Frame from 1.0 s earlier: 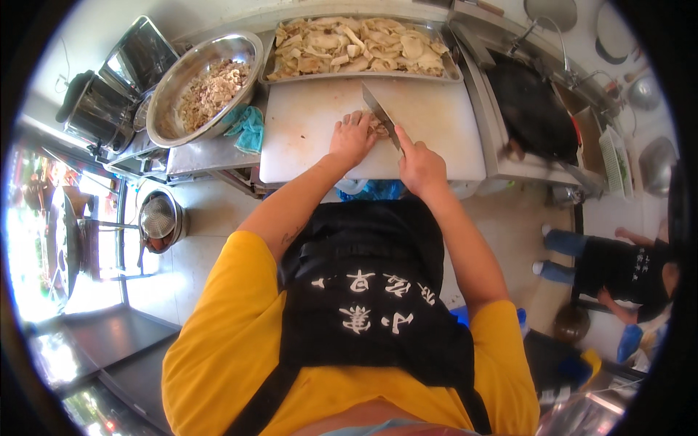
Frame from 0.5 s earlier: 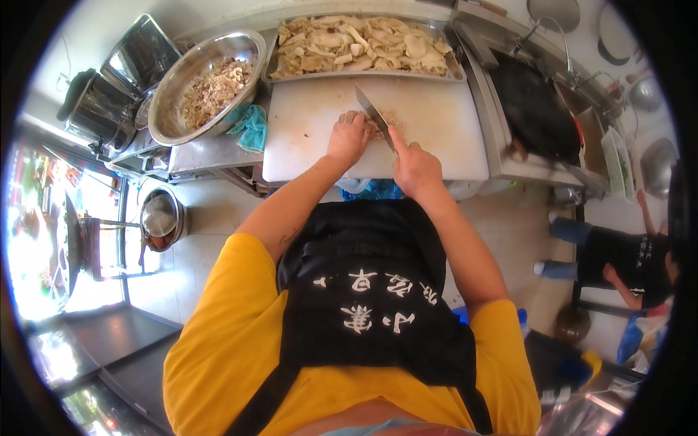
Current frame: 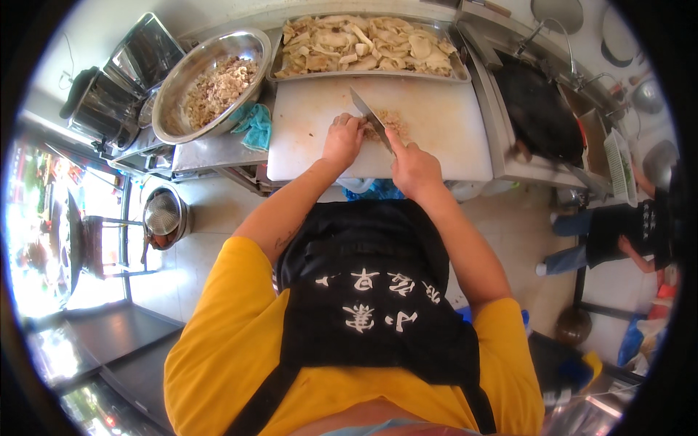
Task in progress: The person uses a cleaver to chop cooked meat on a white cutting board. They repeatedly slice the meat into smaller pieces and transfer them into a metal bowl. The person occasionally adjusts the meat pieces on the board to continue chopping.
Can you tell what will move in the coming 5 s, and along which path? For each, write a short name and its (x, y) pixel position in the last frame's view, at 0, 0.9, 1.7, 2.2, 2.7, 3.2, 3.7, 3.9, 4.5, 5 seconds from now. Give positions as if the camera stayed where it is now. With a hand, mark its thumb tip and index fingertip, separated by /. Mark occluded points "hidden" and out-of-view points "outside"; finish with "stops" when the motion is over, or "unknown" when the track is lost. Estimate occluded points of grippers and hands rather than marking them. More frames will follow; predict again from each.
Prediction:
steel cleaver with wooden handle: (372, 120) (415, 124) (373, 129) (291, 86) (390, 116) stops
small pile of chopped meat: (381, 126) (375, 126) (365, 118) (235, 68) hidden hidden hidden hidden hidden hidden
left hand: (361, 129)/(360, 124) (327, 138)/(318, 125) (383, 123)/(360, 104) (242, 61)/(233, 63) (331, 99)/(329, 94) (336, 120)/(332, 107) (332, 129)/(331, 114) (332, 128)/(329, 113) (336, 115)/(331, 104) (340, 114)/(336, 103)
right hand: (396, 162)/(388, 130) (429, 172)/(436, 146) (382, 175)/(389, 148) (330, 132)/(327, 98) (405, 185)/(396, 177) (359, 245)/(359, 249) (365, 214)/(363, 220) (369, 205)/(368, 211) (361, 201)/(362, 204) (415, 61)/(415, 62)

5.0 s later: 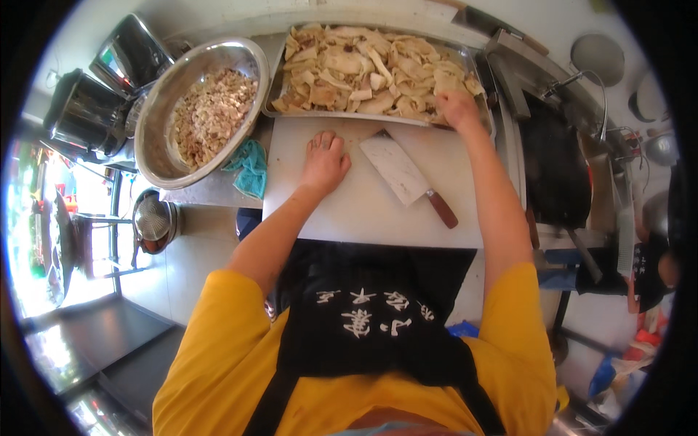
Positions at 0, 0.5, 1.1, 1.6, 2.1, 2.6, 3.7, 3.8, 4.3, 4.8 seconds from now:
steel cleaver with wooden handle: (401, 172) (401, 172) (401, 172) (430, 185) (504, 159) (502, 156) stops
large pale slab of cooked meat: hidden hidden hidden hidden (369, 68) (363, 74) (358, 154) stops
smaller pale piece of cooked meat: hidden hidden hidden hidden hidden hidden (313, 99) (311, 95) (326, 150) (321, 163)
left hand: (344, 155)/(341, 143) (345, 158)/(341, 146) (344, 149)/(342, 137) (386, 66)/(365, 61) (379, 65)/(371, 61) (351, 59)/(357, 62) (327, 99)/(335, 84) (326, 96)/(332, 81) (317, 144)/(321, 124) (322, 81)/(311, 60)
right hand: (436, 99)/(435, 99) (436, 104)/(436, 104) (493, 156)/(489, 137) (468, 214)/(471, 203) (534, 157)/(532, 149) (528, 143)/(525, 137) (527, 139)/(520, 121) stops

